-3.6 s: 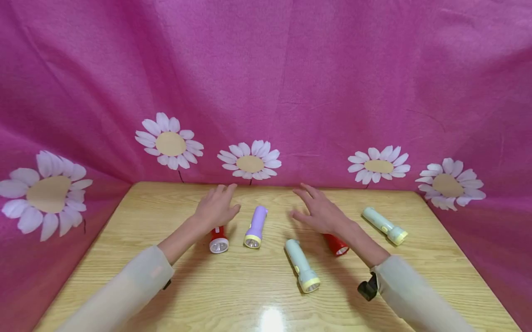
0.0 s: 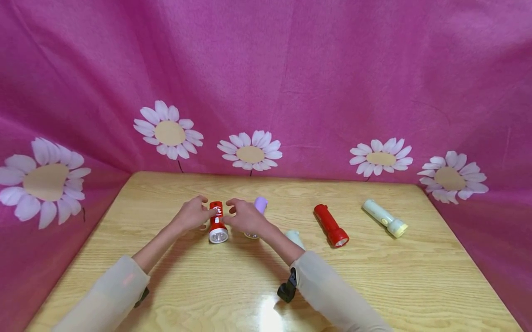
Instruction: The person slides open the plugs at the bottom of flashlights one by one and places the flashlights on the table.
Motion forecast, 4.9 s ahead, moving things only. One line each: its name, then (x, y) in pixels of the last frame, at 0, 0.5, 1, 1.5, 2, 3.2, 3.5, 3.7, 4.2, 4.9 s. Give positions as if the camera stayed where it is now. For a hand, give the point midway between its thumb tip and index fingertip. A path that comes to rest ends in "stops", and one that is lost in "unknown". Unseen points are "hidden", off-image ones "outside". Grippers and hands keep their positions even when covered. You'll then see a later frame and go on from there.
red flashlight with white rim: (218, 222) (218, 222) (218, 222) (217, 222) (217, 222) (216, 219) (216, 217) (216, 216) (217, 214) (221, 211)
right hand: (229, 210) (226, 210) (226, 211) (223, 215) (221, 217) (220, 213) (221, 210) (221, 208) (223, 207) (226, 202)

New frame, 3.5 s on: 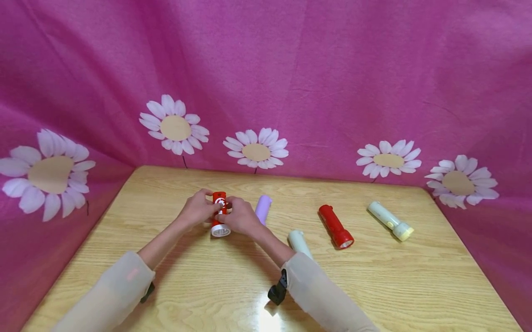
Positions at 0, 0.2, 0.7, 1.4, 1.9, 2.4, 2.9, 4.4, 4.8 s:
red flashlight with white rim: (220, 215) (220, 214) (222, 212) (225, 209) (228, 209) (227, 208) (230, 207) stops
left hand: (223, 199) (223, 197) (225, 196) (228, 193) (229, 193) (229, 191) (227, 186) stops
right hand: (225, 207) (225, 206) (227, 204) (230, 200) (232, 201) (233, 199) stops

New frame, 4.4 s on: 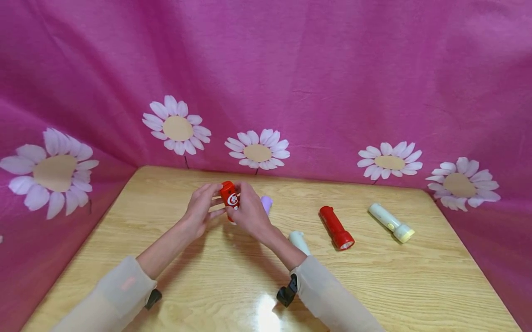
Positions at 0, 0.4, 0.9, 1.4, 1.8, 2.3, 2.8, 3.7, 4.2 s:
left hand: (229, 186) (228, 187) (229, 185) (230, 184) (230, 183) (229, 183) (231, 183) (236, 194) (235, 194)

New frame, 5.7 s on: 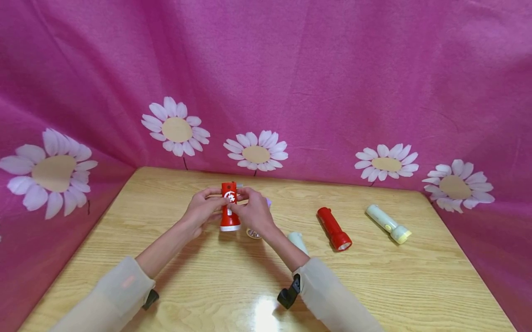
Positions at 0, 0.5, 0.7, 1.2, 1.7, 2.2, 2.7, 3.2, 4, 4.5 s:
red flashlight with white rim: (229, 207) (227, 208) (226, 208) (224, 211) (222, 214) (221, 216) (221, 216) stops
left hand: (232, 194) (231, 196) (230, 196) (228, 197) (226, 200) (226, 203) stops
right hand: (236, 197) (234, 198) (233, 198) (231, 203) (228, 206) (227, 208) (227, 208) (228, 210) stops

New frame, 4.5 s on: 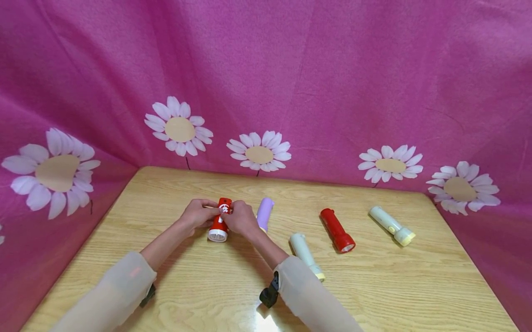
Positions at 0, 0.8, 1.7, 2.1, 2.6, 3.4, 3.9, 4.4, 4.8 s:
right hand: (230, 214) (230, 214) (231, 212) (232, 213) (231, 208) (251, 195) (265, 200) (271, 204) (272, 205)

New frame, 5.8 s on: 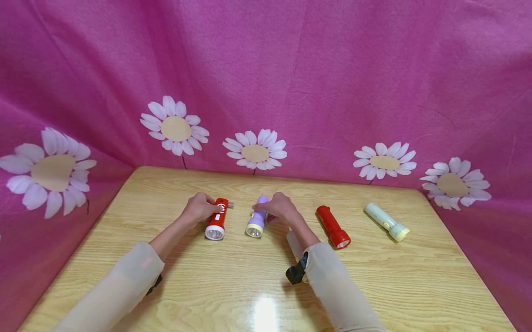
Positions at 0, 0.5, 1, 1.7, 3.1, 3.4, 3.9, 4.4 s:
left hand: (224, 206) (224, 205) (224, 205) (224, 205) (234, 191) (241, 191) (246, 189) (250, 192)

